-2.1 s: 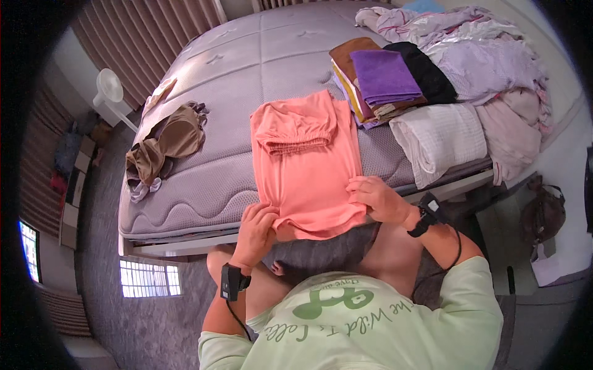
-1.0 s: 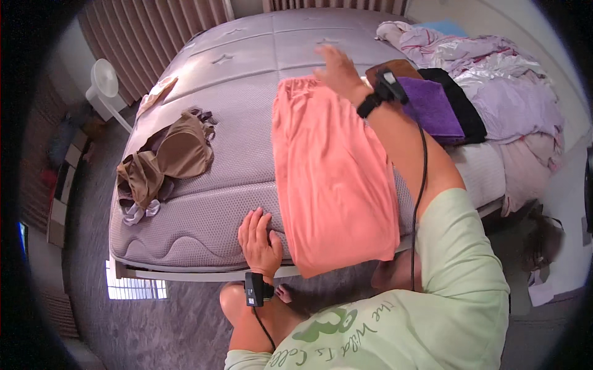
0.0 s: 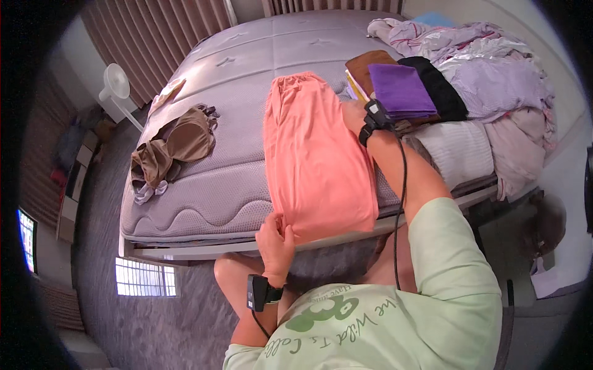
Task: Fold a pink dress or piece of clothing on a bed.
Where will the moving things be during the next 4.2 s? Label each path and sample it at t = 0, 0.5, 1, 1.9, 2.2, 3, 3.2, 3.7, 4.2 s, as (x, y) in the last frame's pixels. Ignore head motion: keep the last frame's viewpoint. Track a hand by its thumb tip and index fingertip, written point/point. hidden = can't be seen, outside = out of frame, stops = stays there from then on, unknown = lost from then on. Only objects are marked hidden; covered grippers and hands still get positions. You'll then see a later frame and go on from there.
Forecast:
coral pink pants: (318, 159) (313, 164) (310, 162) (309, 164) (307, 168) stops
left hand: (287, 229)/(276, 217) (290, 246)/(279, 237) (301, 253)/(295, 244) (314, 262)/(309, 255) (316, 247)/(308, 244) (303, 215)/(299, 215) (305, 212)/(300, 212) (290, 212)/(286, 213) (275, 222)/(273, 225)
right hand: (346, 111)/(348, 113) (304, 109)/(304, 109) (280, 93)/(283, 94) (282, 133)/(294, 134) (284, 129)/(285, 133) (281, 139)/(281, 141) (280, 139)/(281, 140) (281, 138)/(282, 139) (276, 141)/(275, 144)

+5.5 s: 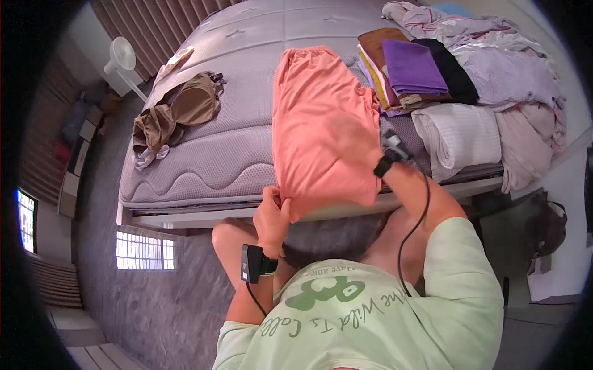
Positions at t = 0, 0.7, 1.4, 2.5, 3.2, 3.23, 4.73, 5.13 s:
coral pink pants: (320, 134) (327, 142) (326, 133) (328, 126) (328, 124) stops
left hand: (286, 202)/(275, 197) (285, 204)/(289, 203) (258, 190)/(262, 167) (280, 172)/(277, 176) (292, 158)/(287, 154) (289, 155)/(283, 151) (298, 184)/(285, 152) (283, 191)/(285, 169)
right hand: (320, 147)/(321, 128) (382, 176)/(374, 160) (361, 187)/(354, 173) (369, 166)/(369, 163) (360, 151)/(367, 147) (362, 146)/(368, 144) (369, 151)/(369, 129) (383, 172)/(372, 155)

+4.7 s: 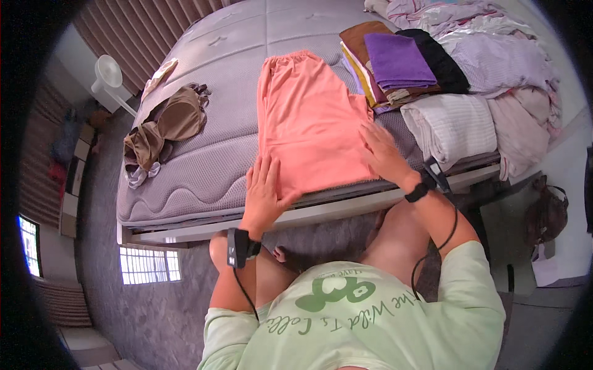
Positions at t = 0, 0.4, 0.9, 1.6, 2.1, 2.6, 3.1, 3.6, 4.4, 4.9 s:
coral pink pants: (313, 126) (314, 124) (312, 124) (315, 137) (319, 147) (319, 146) (320, 160) (314, 133) (312, 138) (312, 132)
left hand: (290, 190)/(274, 159) (275, 199)/(275, 177) (272, 196)/(276, 173) (276, 212)/(275, 205) (279, 206)/(275, 193) (280, 199)/(287, 190) (279, 218)/(282, 209) (264, 172)/(262, 168) (272, 169)/(260, 157) (308, 172)/(296, 148)
right hand: (360, 151)/(360, 128) (376, 172)/(364, 155) (357, 161)/(352, 146) (367, 174)/(371, 175) (365, 185)/(361, 168) (373, 178)/(360, 169) (377, 190)/(369, 184) (366, 146)/(365, 139) (367, 150)/(369, 136) (316, 166)/(315, 142)

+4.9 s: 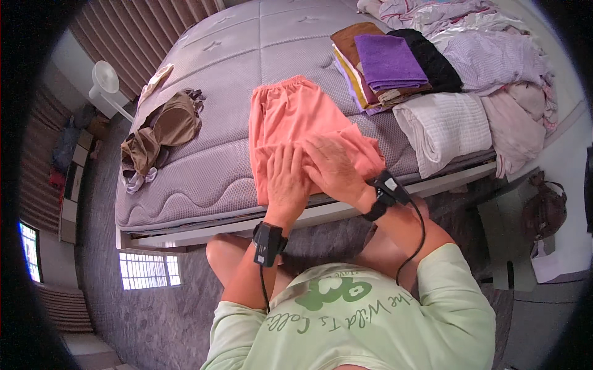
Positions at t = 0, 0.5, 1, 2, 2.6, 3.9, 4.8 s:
left hand: (303, 175)/(291, 151) (272, 184)/(252, 171) (276, 182)/(263, 172) (272, 183)/(253, 163) (267, 192)/(257, 175) (290, 188)/(268, 162) (270, 197)/(276, 181)
right hand: (310, 169)/(309, 145) (351, 143)/(356, 131) (329, 153)/(331, 137) (355, 151)/(360, 129) (367, 149)/(371, 140) (350, 153)/(357, 124) (358, 170)/(347, 159)

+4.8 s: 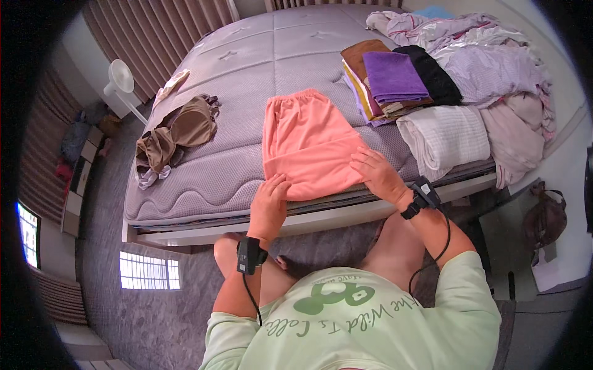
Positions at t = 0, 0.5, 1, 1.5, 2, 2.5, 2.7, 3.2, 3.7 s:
coral pink pants: (310, 148) (315, 173) (316, 164) (316, 173) (312, 169) (310, 159) (310, 165) (310, 160) (313, 166)
left hand: (278, 200)/(285, 185) (273, 218)/(277, 210) (278, 196)/(272, 183) (273, 190)/(264, 175) (275, 183)/(253, 167) (269, 168)/(253, 149) (271, 175)/(259, 156) (306, 176)/(293, 152) (291, 177)/(274, 157)
right hand: (362, 177)/(352, 167) (377, 190)/(368, 185) (355, 170)/(358, 150) (355, 163)/(360, 145) (350, 164)/(363, 137) (349, 142)/(358, 118) (347, 152)/(352, 132) (297, 169)/(295, 147) (327, 148)/(336, 125)

